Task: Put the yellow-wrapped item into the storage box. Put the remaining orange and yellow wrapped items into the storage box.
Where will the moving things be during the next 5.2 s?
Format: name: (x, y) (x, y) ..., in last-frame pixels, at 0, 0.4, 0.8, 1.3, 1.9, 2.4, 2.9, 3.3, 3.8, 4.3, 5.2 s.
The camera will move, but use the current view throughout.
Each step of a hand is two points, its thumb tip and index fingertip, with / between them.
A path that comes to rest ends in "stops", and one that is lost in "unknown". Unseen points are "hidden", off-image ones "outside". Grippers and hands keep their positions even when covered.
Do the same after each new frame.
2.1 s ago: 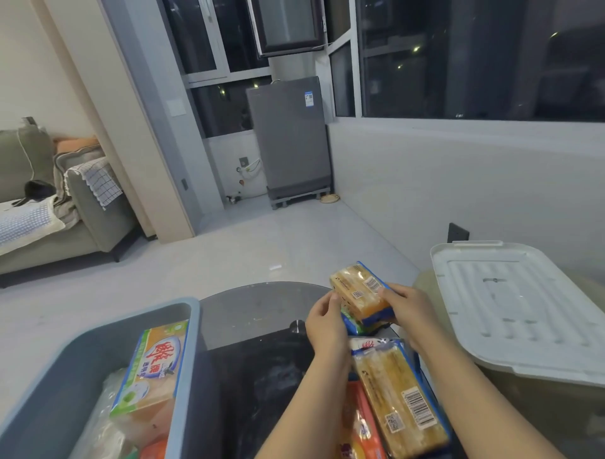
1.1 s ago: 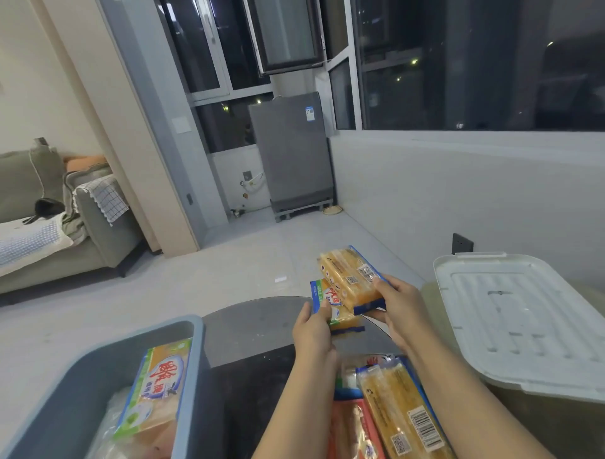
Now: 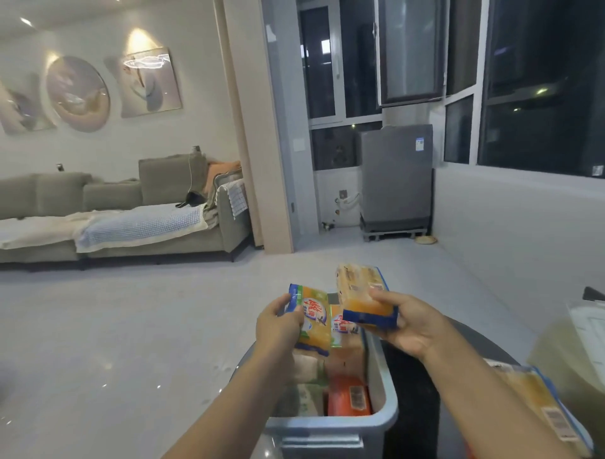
yellow soap pack with blue edge: (366, 294) (358, 300) (357, 303) (348, 310) (304, 319) (306, 327) (300, 329) stops
yellow soap pack with green and blue label: (311, 318) (313, 324) (313, 342) (311, 349) (303, 364) (303, 364) hidden hidden hidden hidden hidden
orange soap pack with round logo: (491, 412) (491, 412) (491, 412) (491, 412) (491, 412) (491, 412) (491, 412) (491, 412) (491, 412) (489, 429) (476, 412)
left hand: (301, 311)/(293, 294) (301, 314)/(295, 300) (298, 327)/(298, 324) (298, 312)/(302, 307) (295, 321)/(299, 321) (292, 321)/(294, 310) (339, 317)/(343, 295) (456, 347)/(464, 330) (475, 383)/(479, 371) (474, 412)/(467, 400) (465, 397)/(474, 383)
right hand: (363, 294)/(357, 294) (354, 299)/(351, 298) (353, 301)/(350, 302) (345, 307)/(342, 306) (311, 317)/(307, 316) (312, 331)/(316, 328) (372, 313)/(368, 299) (484, 348)/(476, 337) (506, 395)/(500, 394) (514, 428)/(543, 454) (488, 393)/(504, 395)

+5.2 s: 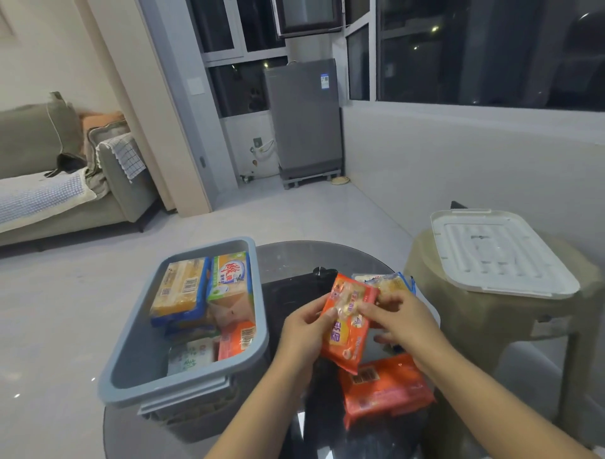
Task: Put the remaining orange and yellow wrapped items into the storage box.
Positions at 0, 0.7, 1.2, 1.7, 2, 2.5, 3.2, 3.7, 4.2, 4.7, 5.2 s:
orange soap pack with round logo: (347, 321) (386, 375) (387, 377) (364, 314) (337, 294) (214, 275) (213, 321) (230, 326) (225, 329) stops
orange soap pack with barcode: (386, 388) (386, 388) (401, 401) (367, 338) (329, 324) (218, 310) hidden hidden hidden hidden hidden
long yellow soap pack with barcode: (395, 288) (395, 288) (395, 288) (395, 288) (395, 288) (395, 288) (395, 288) (395, 288) (395, 288) (395, 288) (401, 308)
left hand: (337, 311)/(342, 297) (363, 346)/(349, 331) (369, 364)/(356, 354) (354, 316)/(350, 325) (337, 295)/(331, 311) (205, 256)/(230, 270) (213, 316)/(228, 314) (231, 323)/(227, 343) (222, 289)/(220, 275) (334, 271)/(342, 260) (378, 290)/(372, 286)
right hand: (355, 302)/(369, 301) (394, 349)/(400, 343) (399, 349)/(415, 361) (380, 272)/(394, 277) (345, 234)/(352, 236) (239, 236)/(241, 230) (217, 283)/(218, 269) (243, 300)/(243, 276) (262, 293)/(256, 281) (359, 274)/(353, 271) (396, 290)/(410, 277)

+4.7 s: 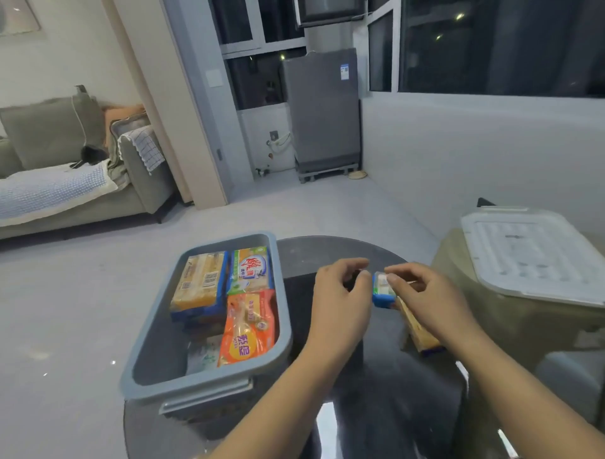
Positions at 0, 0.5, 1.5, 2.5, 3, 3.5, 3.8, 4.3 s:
long yellow soap pack with barcode: (423, 326) (430, 312) (408, 270) (406, 265) (331, 247) (176, 281) (169, 314) (188, 328)
blue and white soap pack: (384, 289) (384, 289) (410, 300) (405, 293) (332, 282) (212, 309) (183, 362) (206, 363)
left hand: (363, 270)/(372, 258) (406, 291)/(399, 287) (391, 261)/(380, 267) (390, 260)/(377, 262) (318, 240)/(281, 221) (168, 280)/(142, 279) (137, 312)/(140, 332) (169, 320)/(175, 309)
right hand: (389, 274)/(381, 271) (426, 291)/(440, 278) (425, 265)/(440, 261) (425, 253)/(430, 250) (360, 234)/(361, 221) (199, 257)/(211, 228) (180, 282)/(178, 260) (182, 295)/(187, 305)

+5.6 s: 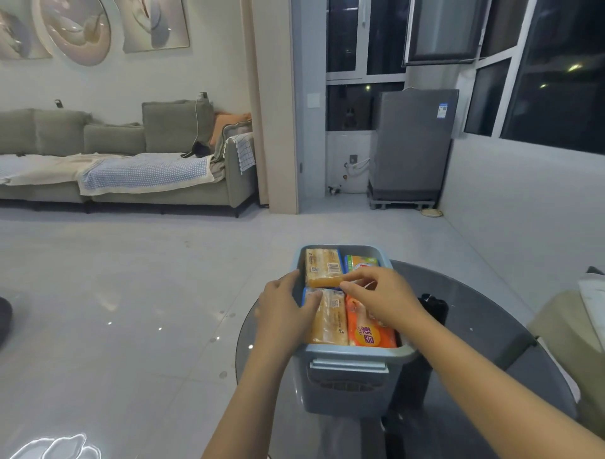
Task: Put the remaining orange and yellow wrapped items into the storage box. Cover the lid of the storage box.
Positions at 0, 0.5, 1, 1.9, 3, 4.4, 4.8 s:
long yellow soap pack with barcode: (327, 317) (362, 318) stops
white storage box lid: (595, 308) (595, 308) (595, 308) outside (425, 267) (364, 297) (377, 285)
blue plastic storage box: (350, 333) (350, 333) (350, 333) (350, 333) (350, 333) (350, 333) (379, 343)
left hand: (319, 286)/(297, 265) (431, 276)/(427, 261) (553, 321)/(560, 323) (571, 303)/(578, 301) (362, 215)/(335, 208) (332, 238)/(323, 249) (323, 245)/(299, 263)
right hand: (340, 278)/(337, 274) (463, 283)/(451, 279) outside outside (525, 260)/(510, 262) (415, 323)/(411, 331) (452, 291)/(449, 306)

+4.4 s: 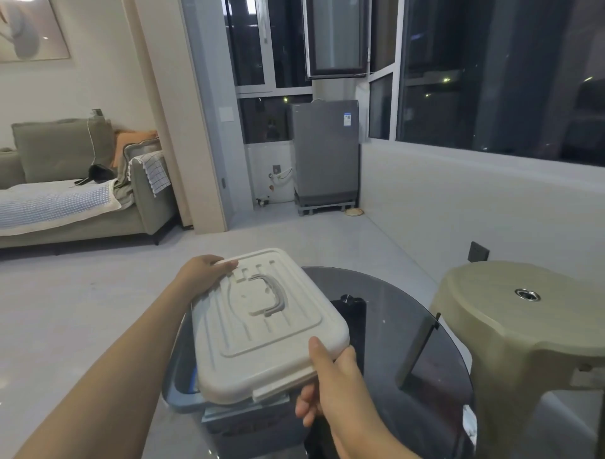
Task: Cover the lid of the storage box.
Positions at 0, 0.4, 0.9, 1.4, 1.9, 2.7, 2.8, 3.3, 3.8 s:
white storage box lid: (265, 320) (280, 303) (288, 303) (291, 301) (302, 291) stops
blue plastic storage box: (248, 393) (284, 366) (287, 362) (290, 355) (300, 337) stops
left hand: (236, 259)/(230, 272) (227, 268)/(205, 292) (224, 274)/(217, 293) (223, 285)/(200, 315) (223, 283)/(208, 315) (228, 285)/(216, 304) (227, 285)/(212, 305) (221, 283)/(218, 297) (222, 283)/(217, 298)
right hand: (315, 337)/(315, 345) (352, 293)/(350, 309) (365, 288)/(364, 296) (366, 292)/(358, 294) (362, 263)/(356, 264) (363, 276)/(368, 285) (366, 278)/(367, 278) (367, 274)/(364, 270) (369, 272)/(364, 271)

